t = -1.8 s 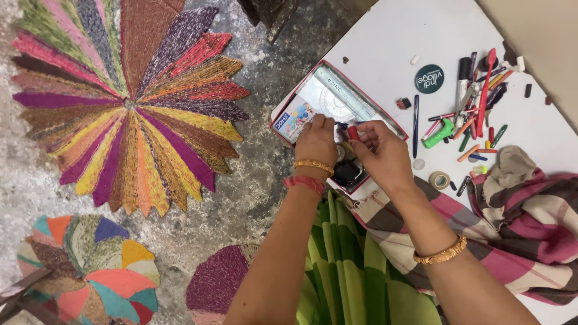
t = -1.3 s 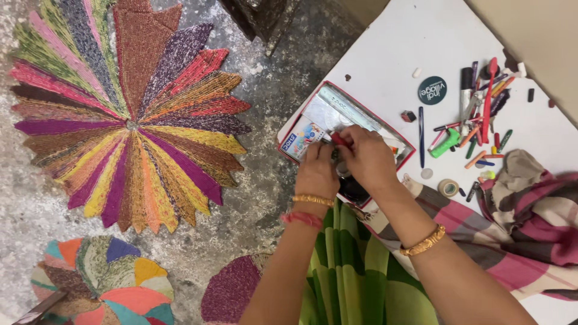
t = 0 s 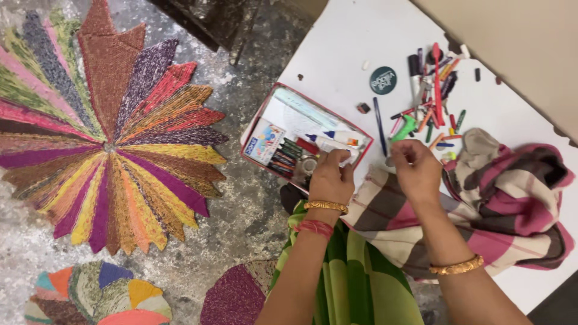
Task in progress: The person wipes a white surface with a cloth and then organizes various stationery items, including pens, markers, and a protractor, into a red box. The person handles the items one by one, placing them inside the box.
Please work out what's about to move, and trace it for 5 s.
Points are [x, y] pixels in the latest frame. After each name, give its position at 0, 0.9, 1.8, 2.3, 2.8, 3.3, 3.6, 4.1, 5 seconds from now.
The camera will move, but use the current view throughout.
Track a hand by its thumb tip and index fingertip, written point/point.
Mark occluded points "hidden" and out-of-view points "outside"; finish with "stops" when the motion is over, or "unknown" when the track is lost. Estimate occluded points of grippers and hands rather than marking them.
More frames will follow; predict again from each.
bright green plastic item: [404, 128] [385, 161] [281, 123] stops
long red brush: [437, 84] [437, 84] [437, 84] [437, 84] [437, 84] [433, 88] [433, 89] [428, 95] [341, 131]
left hand: [347, 166]/[347, 155] [337, 176]/[334, 169] [297, 163]/[296, 157] [367, 157]/[363, 151] [414, 132]/[412, 125] [420, 114]/[405, 112] [423, 120]/[412, 122] [424, 122]/[416, 122] [361, 164]/[358, 160]
right hand: [393, 150]/[396, 144] [381, 168]/[395, 158] [314, 145]/[315, 135] [399, 151]/[400, 144] [440, 117]/[444, 110] [433, 123]/[439, 118] [437, 123]/[438, 122] [437, 129]/[437, 126] [386, 158]/[386, 146]

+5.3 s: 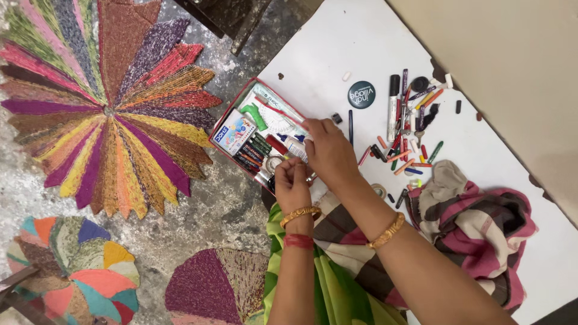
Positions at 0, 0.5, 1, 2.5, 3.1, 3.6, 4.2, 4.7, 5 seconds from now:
white marker with black cap: [392, 107] [392, 107] [377, 106] [279, 108] [292, 104] stops
bunch of crayons: hidden hidden hidden hidden hidden [419, 170] [395, 162] [408, 168] [405, 166]
left hand: [300, 165]/[299, 162] [328, 165]/[327, 159] [385, 129]/[373, 120] [287, 134]/[279, 123] [295, 127]/[284, 110] [357, 176]/[358, 170] [386, 170]/[382, 158] [392, 173]/[390, 161] [398, 171]/[389, 157]
right hand: [309, 141]/[308, 126] [400, 132]/[417, 121] [389, 133]/[403, 124] [294, 135]/[290, 119] [355, 159]/[356, 147] [410, 175]/[424, 167] [400, 165]/[410, 158] [407, 170]/[424, 161] [405, 172]/[412, 159]

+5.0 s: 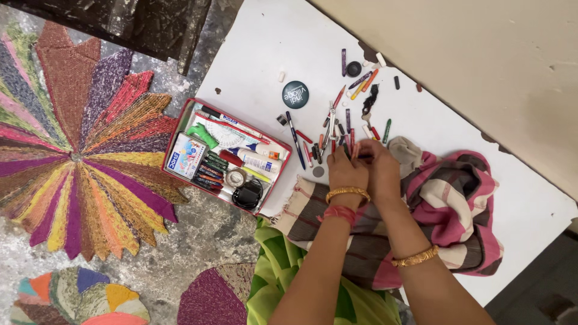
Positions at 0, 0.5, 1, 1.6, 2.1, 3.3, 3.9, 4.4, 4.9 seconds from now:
bunch of crayons: [357, 153] [348, 150] [321, 160] [208, 178] [208, 170] [204, 169] stops
clear tape roll: [235, 178] [235, 178] [235, 178] hidden hidden hidden hidden [224, 169] [222, 170]
left hand: [352, 159]/[342, 147] [353, 150]/[345, 147] [320, 162]/[320, 159] [211, 181]/[206, 177] [215, 181]/[200, 172] [205, 179]/[199, 170] [203, 179]/[195, 168] [198, 178]/[194, 170] [197, 179]/[191, 169]
right hand: [356, 160]/[360, 146] [357, 162]/[352, 148] [328, 169]/[325, 165] [214, 181]/[219, 175] [217, 175]/[217, 161] [215, 169]/[217, 157] [216, 172]/[216, 164] [229, 167]/[227, 159] [221, 174]/[225, 159]

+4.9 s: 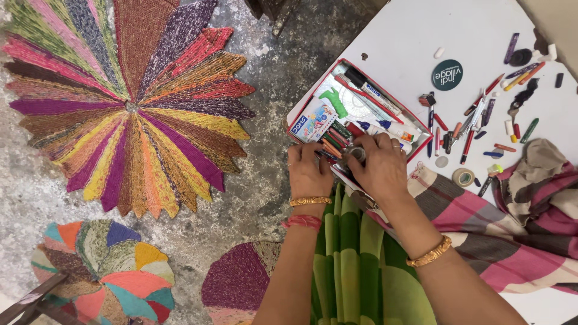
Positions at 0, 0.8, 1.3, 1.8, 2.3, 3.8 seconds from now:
right hand: [351, 158]/[358, 143] [349, 149]/[354, 144] [350, 164]/[348, 164] [348, 167]/[344, 166] [345, 168]/[339, 164] [346, 166]/[339, 162]

